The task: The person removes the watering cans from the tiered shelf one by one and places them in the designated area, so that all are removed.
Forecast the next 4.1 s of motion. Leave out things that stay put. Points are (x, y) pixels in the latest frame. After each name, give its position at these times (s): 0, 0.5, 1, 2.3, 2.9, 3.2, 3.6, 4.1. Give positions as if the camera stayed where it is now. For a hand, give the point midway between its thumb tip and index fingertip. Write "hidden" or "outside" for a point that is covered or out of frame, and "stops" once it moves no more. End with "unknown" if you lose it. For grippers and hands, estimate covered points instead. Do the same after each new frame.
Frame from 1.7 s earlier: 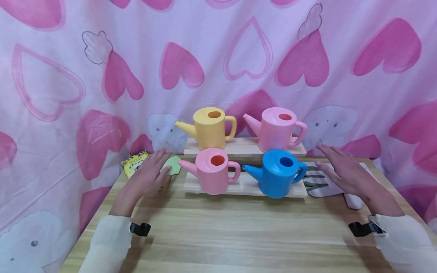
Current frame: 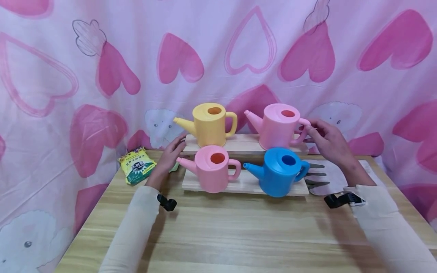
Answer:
light pink watering can: (279, 127) (280, 126) (281, 124) (262, 140) (222, 195) (212, 210) (207, 214) (204, 215)
right hand: (304, 126) (306, 125) (307, 121) (299, 140) (254, 195) (239, 214) (229, 220) (225, 220)

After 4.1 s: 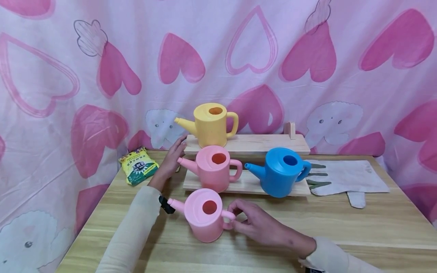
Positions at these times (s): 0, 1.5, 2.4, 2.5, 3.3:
right hand: (227, 220) (240, 127) (231, 120) (231, 122) (236, 122)

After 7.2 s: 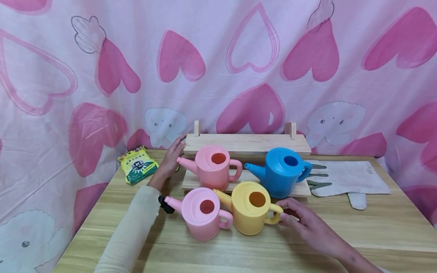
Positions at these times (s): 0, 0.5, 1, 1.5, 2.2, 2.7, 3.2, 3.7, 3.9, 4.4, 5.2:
blue watering can: (282, 172) (282, 172) (282, 172) (282, 172) (282, 172) (282, 172) (285, 171) (296, 178) (298, 180) (304, 192) (306, 200)
right hand: (277, 214) (277, 213) (285, 206) (308, 175) (310, 163) (308, 165) (313, 169) (330, 177) (333, 181) (339, 191) (342, 203)

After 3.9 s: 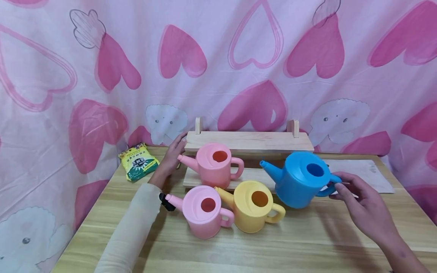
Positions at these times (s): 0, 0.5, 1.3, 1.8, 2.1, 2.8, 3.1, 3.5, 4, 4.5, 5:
blue watering can: (302, 180) (308, 192) (309, 199) (309, 205) (305, 207) stops
right hand: (337, 181) (342, 191) (346, 203) (344, 208) (340, 210) (336, 212) (336, 212) (334, 210) (316, 181) (270, 167) (241, 163)

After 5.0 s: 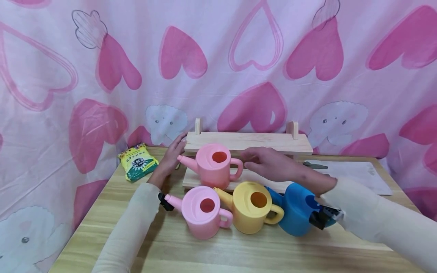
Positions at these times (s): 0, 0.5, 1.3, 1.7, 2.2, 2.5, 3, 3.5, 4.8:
salmon pink watering can: (214, 166) (214, 166) (214, 163) (222, 151) (253, 143) (285, 141) (334, 154) (355, 179) (348, 207)
right hand: (241, 164) (233, 165) (234, 161) (244, 150) (280, 142) (317, 144) (375, 156) (403, 186) (383, 218)

